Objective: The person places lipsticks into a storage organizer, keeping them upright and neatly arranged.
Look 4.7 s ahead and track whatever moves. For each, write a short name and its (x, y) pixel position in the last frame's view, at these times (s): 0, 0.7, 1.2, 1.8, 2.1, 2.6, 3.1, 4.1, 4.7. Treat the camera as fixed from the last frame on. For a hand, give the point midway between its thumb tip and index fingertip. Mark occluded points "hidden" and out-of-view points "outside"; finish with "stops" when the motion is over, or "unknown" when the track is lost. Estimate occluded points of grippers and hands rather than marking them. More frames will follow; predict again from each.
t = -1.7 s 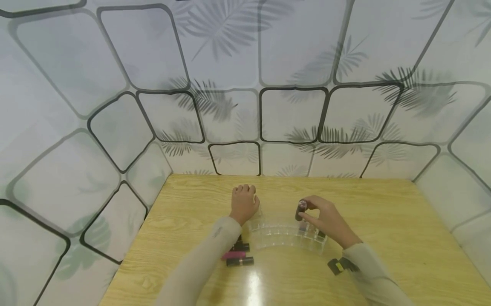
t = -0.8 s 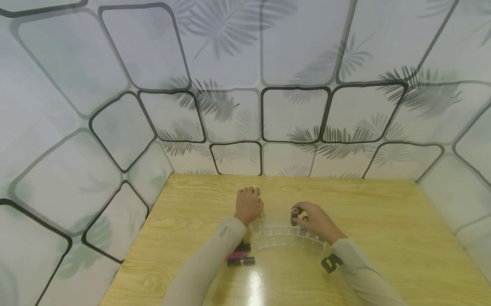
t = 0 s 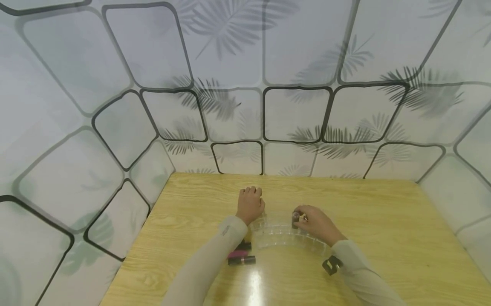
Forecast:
left hand: (260, 196) (260, 197) (260, 197) (260, 197) (260, 197) (261, 197) (261, 197) (259, 217) (232, 228)
right hand: (293, 220) (293, 221) (299, 215) (322, 206) (321, 208) (321, 209) (325, 214) stops

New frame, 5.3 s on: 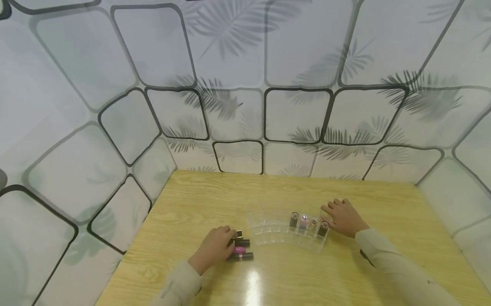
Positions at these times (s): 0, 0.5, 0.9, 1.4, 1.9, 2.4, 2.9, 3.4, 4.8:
black lipstick with silver band: (240, 257) (240, 257) (243, 256) (244, 260) (244, 265) (244, 266) (248, 261) (255, 245) (270, 216)
left hand: (235, 241) (242, 253) (242, 255) (243, 258) (243, 262) (244, 263) (247, 259) (253, 245) (272, 216)

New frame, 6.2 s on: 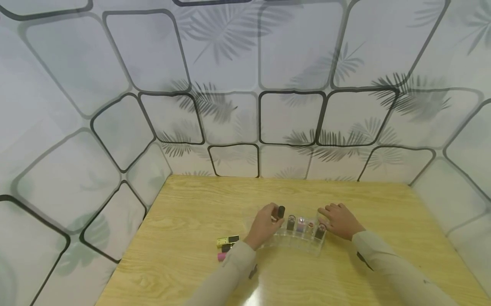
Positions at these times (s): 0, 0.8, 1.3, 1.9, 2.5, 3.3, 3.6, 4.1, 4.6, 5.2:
bright pink lipstick: (222, 257) (222, 257) (222, 257) (222, 257) (222, 257) (222, 257) (222, 257) (222, 257) (237, 254) (236, 260)
left hand: (282, 216) (284, 221) (282, 222) (279, 222) (269, 223) (247, 241) (242, 245) (238, 250) (235, 253) (232, 256)

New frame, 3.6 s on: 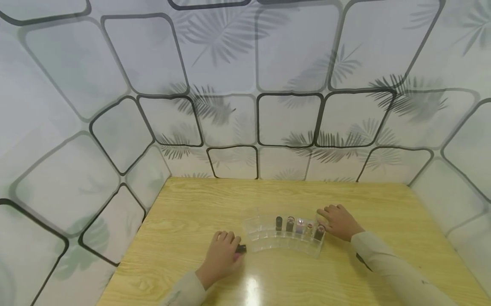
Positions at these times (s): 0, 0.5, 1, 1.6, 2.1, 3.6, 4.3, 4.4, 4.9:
bright pink lipstick: (223, 258) (223, 258) (235, 256) (234, 262) (237, 260) (263, 221) (268, 217) stops
left hand: (241, 247) (237, 252) (234, 254) (231, 258) (236, 258) (264, 221) (269, 218) stops

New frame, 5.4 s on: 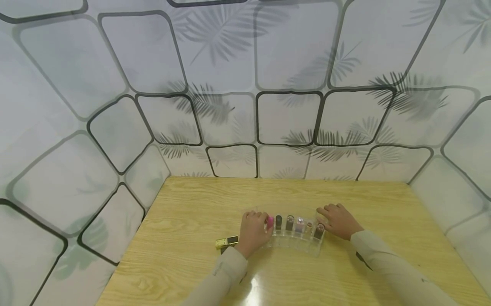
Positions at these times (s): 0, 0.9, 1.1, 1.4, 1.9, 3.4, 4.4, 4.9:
black lipstick with gold band: (225, 250) (225, 250) (225, 250) (225, 250) (225, 250) (225, 250) (234, 254) (238, 258)
left hand: (270, 222) (268, 223) (268, 222) (267, 222) (265, 223) (237, 247) (236, 249) (240, 257)

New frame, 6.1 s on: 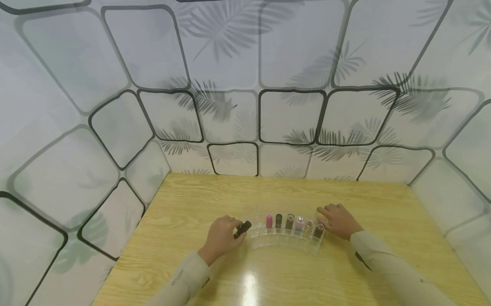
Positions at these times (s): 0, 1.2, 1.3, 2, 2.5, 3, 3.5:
black lipstick with gold band: (242, 229) (258, 213) (260, 214) (261, 218) stops
left hand: (244, 230) (260, 215) (262, 215) (263, 218) (261, 221) stops

